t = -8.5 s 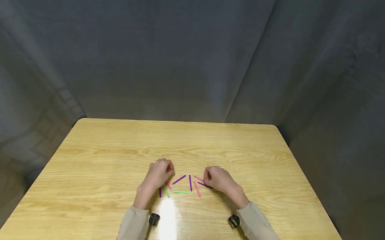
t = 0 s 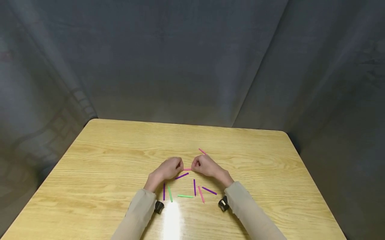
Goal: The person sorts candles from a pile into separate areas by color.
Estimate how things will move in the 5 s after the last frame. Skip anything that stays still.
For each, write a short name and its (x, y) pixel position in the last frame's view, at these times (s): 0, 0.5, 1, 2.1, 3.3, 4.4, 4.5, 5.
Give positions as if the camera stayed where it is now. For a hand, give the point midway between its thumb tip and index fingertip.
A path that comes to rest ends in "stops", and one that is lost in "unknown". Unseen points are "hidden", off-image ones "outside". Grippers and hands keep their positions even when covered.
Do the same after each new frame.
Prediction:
pink candle: (188, 169) (188, 170) (192, 169) (208, 158) (204, 153) stops
left hand: (184, 170) (183, 172) (183, 172) (184, 172) (194, 171) (203, 190) stops
right hand: (194, 170) (194, 171) (200, 171) (215, 161) (213, 156) stops

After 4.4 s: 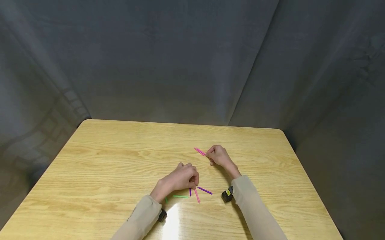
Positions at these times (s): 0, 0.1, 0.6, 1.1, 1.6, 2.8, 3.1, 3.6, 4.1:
pink candle: (197, 195) (197, 194) (198, 195) (199, 195) (200, 192) (186, 171) stops
left hand: (198, 190) (198, 190) (197, 191) (197, 192) (197, 190) (181, 171) stops
right hand: (209, 156) (209, 156) (209, 155) (210, 155) (209, 156) (207, 168) (202, 171) (191, 171) (190, 172)

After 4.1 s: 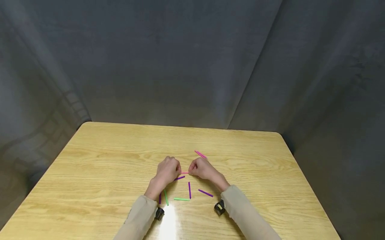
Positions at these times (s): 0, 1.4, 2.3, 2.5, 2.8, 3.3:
pink candle: (185, 173) (191, 167) (203, 155) stops
right hand: (191, 174) (197, 169) (210, 158) stops

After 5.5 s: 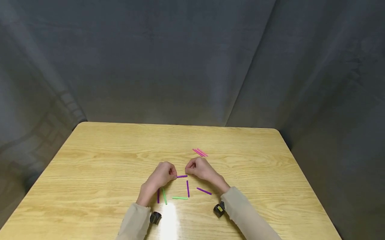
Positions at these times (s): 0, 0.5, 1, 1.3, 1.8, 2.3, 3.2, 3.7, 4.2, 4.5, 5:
purple candle: (181, 177) (184, 176) (184, 177) (184, 178) (187, 178) (202, 171) (217, 164) stops
left hand: (177, 179) (181, 178) (181, 179) (180, 178) (181, 179) (181, 180) (186, 182) (190, 183) (189, 186) (187, 186) (186, 183)
right hand: (188, 173) (188, 176) (187, 178) (187, 179) (192, 179) (207, 173) (223, 168) stops

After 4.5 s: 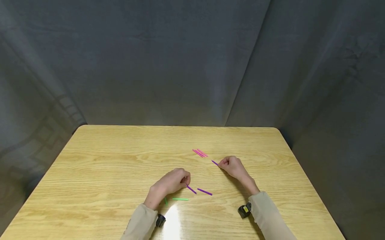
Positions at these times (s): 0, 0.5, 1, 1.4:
purple candle: (191, 189) (190, 184) (189, 179) (188, 176)
purple candle: (205, 191) (205, 191) (207, 184) (207, 183)
left hand: (187, 187) (186, 184) (184, 180) (184, 178)

